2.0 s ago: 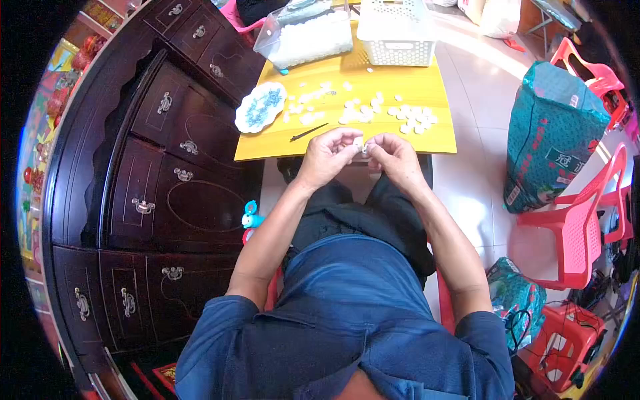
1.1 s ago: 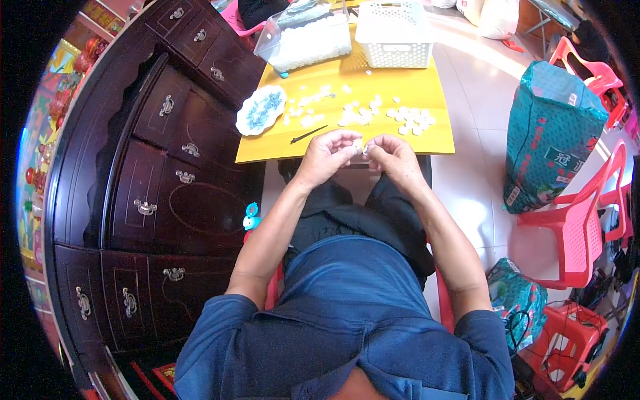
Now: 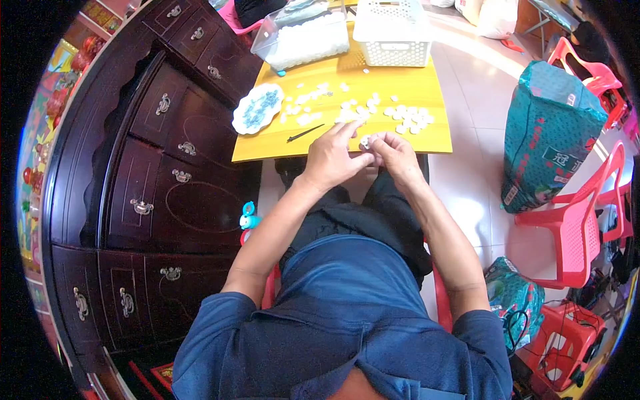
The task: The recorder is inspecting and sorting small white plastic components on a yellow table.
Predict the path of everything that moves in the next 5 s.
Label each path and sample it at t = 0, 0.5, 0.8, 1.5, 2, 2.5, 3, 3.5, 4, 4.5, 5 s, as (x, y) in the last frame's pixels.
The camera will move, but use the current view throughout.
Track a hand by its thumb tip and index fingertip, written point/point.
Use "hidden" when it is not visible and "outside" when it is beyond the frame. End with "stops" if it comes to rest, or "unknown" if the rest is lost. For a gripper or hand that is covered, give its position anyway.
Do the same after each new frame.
small round white plastic component: (365, 143) (365, 145) (367, 144) (398, 131) (402, 129) hidden hidden hidden hidden hidden hidden
left hand: (370, 156)/(363, 123) (368, 149)/(366, 137) (369, 146)/(369, 136) (363, 141)/(361, 125) (368, 137)/(368, 128) (357, 154)/(357, 144) (351, 143)/(348, 143) (364, 147)/(365, 145) (359, 146)/(359, 149) (358, 150)/(360, 151) (353, 161)/(356, 166)
right hand: (371, 139)/(367, 145) (372, 138)/(370, 145) (374, 138)/(368, 143) (401, 128)/(405, 129) (412, 130)/(417, 133) (403, 128)/(405, 124) (381, 141)/(383, 138) (374, 141)/(370, 148) (367, 145)/(366, 152) (366, 148)/(366, 152) (381, 123)/(383, 124)

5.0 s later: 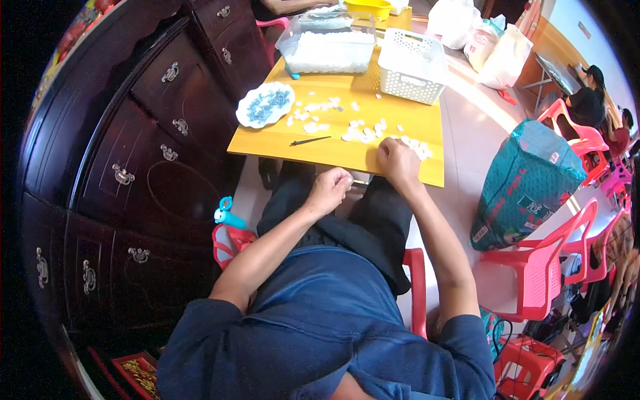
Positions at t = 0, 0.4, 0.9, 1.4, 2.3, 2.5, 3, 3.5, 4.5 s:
right hand: (383, 148)/(385, 149) (394, 127)/(395, 128) (400, 125)/(404, 124) (370, 166)/(370, 162) (361, 179)/(357, 176) stops

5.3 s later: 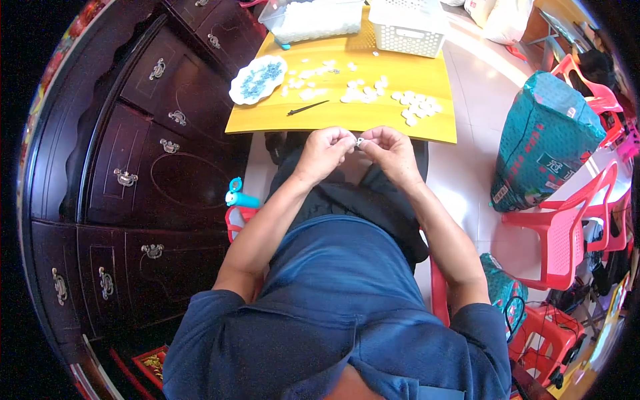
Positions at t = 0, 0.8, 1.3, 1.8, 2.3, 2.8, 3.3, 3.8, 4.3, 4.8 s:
small round white plastic component: (359, 142) (359, 145) (360, 140) (359, 142) (360, 141) (372, 130) (380, 128) (375, 128) (370, 132) (369, 132)
small white plastic insert: hidden hidden hidden hidden hidden hidden hidden (354, 118) (358, 125) (364, 126)
left hand: (352, 139)/(354, 144) (354, 142)/(354, 145) (352, 140)/(356, 140) (353, 140)/(355, 142) (354, 138)/(356, 139) (339, 110)/(340, 103) (343, 104)/(342, 100) (350, 116)/(354, 111) (357, 129)/(359, 119) (360, 131)/(363, 121)
right hand: (362, 143)/(361, 139) (362, 146)/(362, 142) (363, 142)/(363, 139) (362, 142)/(363, 140) (362, 142)/(363, 140) (372, 131)/(373, 130) (379, 128)/(381, 125) (374, 129)/(376, 127) (371, 132)/(373, 130) (370, 132)/(372, 132)

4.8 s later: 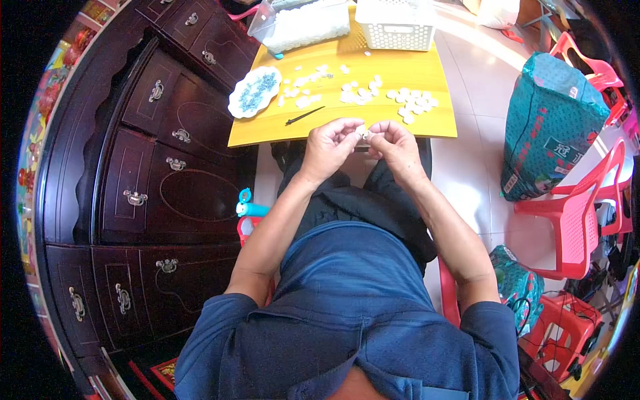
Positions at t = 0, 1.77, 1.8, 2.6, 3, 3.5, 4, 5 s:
left hand: (357, 134)/(360, 123) (370, 139)/(372, 129) (371, 138)/(372, 129) (373, 134)/(373, 125) (373, 131)/(373, 126) (380, 119)/(375, 116) (372, 101)/(376, 95) (358, 88)/(354, 89)
right hand: (368, 134)/(369, 134) (374, 133)/(368, 136) (374, 133)/(368, 135) (378, 130)/(371, 133) (378, 130)/(373, 131) (410, 114)/(409, 112) (404, 116)/(402, 112) (387, 125)/(385, 121)

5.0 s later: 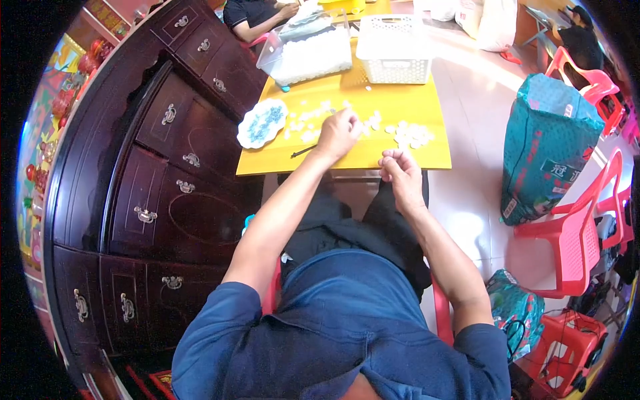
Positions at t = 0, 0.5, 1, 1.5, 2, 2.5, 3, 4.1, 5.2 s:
left hand: (361, 123)/(357, 123) (341, 125)/(344, 123) (364, 127)/(363, 124) (364, 128)/(365, 127) (373, 159)/(375, 158) (365, 162)/(365, 159) (364, 160)/(365, 153) (366, 147)/(368, 136) (366, 144)/(367, 141)
right hand: (387, 159)/(385, 154) (383, 161)/(381, 157) (383, 161)/(380, 157) (384, 160)/(381, 156) (378, 158)/(379, 155) (378, 159)/(377, 155) (373, 162)/(371, 157) (387, 155)/(386, 152) (389, 154)/(388, 153)

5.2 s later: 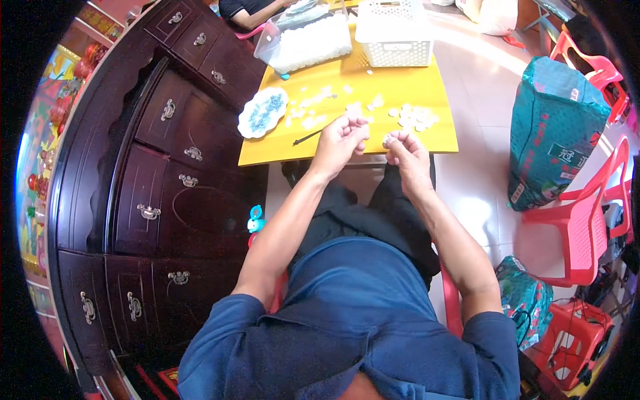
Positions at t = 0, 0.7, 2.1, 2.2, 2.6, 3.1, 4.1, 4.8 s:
small round white plastic component: (387, 140) (377, 147) (373, 148) (374, 149) (375, 148) (375, 149) hidden hidden
left hand: (366, 129)/(367, 126) (365, 145)/(366, 138) (369, 150)/(371, 140) (370, 153)/(373, 140) (375, 155)/(373, 136) (374, 154)/(376, 144) (388, 131)/(385, 128) (329, 109)/(327, 110)
right hand: (390, 139)/(389, 137) (376, 148)/(376, 145) (375, 149)/(373, 149) (375, 148)/(372, 151) (378, 146)/(375, 150) (380, 147)/(374, 152) (407, 133)/(402, 131) (392, 149)/(389, 147)

